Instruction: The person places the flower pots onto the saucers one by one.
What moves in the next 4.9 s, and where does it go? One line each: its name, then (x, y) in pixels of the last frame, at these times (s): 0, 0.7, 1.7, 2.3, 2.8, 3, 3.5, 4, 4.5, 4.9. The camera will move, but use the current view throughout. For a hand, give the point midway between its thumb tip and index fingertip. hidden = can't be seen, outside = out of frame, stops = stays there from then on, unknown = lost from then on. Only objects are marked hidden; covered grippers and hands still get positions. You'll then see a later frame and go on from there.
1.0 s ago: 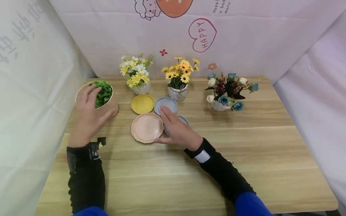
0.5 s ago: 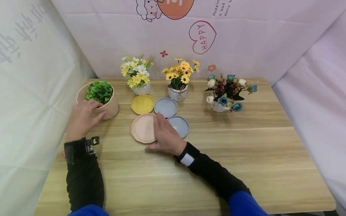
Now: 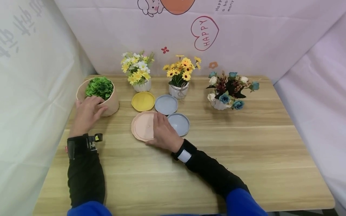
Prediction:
pink pot with green plant: (98, 97) (98, 97) (105, 99) (113, 102) (117, 106) (120, 110) (125, 115) (131, 113) (155, 118) (161, 121)
pink saucer: (147, 126) (152, 130) (161, 130) (161, 130) (162, 130) (162, 130) (162, 130) (162, 130) (163, 136) (164, 142)
blue-gray saucer: (178, 125) (182, 122) (191, 121) stops
left hand: (110, 107) (110, 107) (114, 112) (121, 116) (124, 122) (126, 126) (131, 132) (137, 132) (156, 136) (162, 139)
right hand: (153, 129) (160, 130) (169, 130) (169, 130) (170, 130) (170, 130) (169, 130) (170, 130) (168, 129) (176, 120)

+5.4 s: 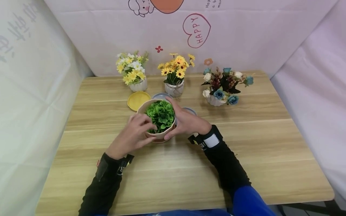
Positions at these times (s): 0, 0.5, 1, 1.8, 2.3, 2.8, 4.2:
pink pot with green plant: (157, 119) (157, 120) (151, 119) (131, 119) (114, 117) (102, 110) (95, 104)
pink saucer: (159, 139) (159, 139) (156, 140) (139, 140) (124, 136) (114, 128) (107, 118)
left hand: (160, 134) (154, 118) (150, 118) (133, 119) (118, 117) (98, 110) (87, 99)
right hand: (168, 116) (165, 117) (160, 118) (140, 119) (123, 114) (113, 108) (113, 98)

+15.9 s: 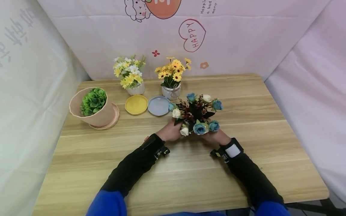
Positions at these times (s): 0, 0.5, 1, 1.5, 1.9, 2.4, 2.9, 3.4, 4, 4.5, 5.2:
white pot with blue and white roses: (196, 116) (203, 113) (210, 112) (217, 108) (222, 106) (229, 104) stops
left hand: (190, 124) (195, 125) (202, 124) (208, 119) (216, 113) (223, 113) (213, 110) (172, 108) (163, 107) stops

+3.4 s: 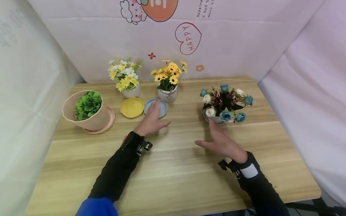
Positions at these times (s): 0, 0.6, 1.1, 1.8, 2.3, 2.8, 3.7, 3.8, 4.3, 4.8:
blue-gray saucer: (156, 109) (156, 109) (157, 109) (157, 109) (157, 113) (155, 121) (153, 127) stops
white pot with yellow sunflowers: (168, 82) (168, 82) (168, 82) (168, 82) (168, 82) (168, 82) (169, 83) (168, 84) (170, 86) (172, 91)
left hand: (169, 110) (159, 109) (162, 108) (161, 108) (162, 112) (160, 119) (157, 126) stops
right hand: (206, 127) (179, 95) (167, 87) (167, 87) (168, 86) (169, 86) (168, 89) (168, 90) (169, 92) (171, 97)

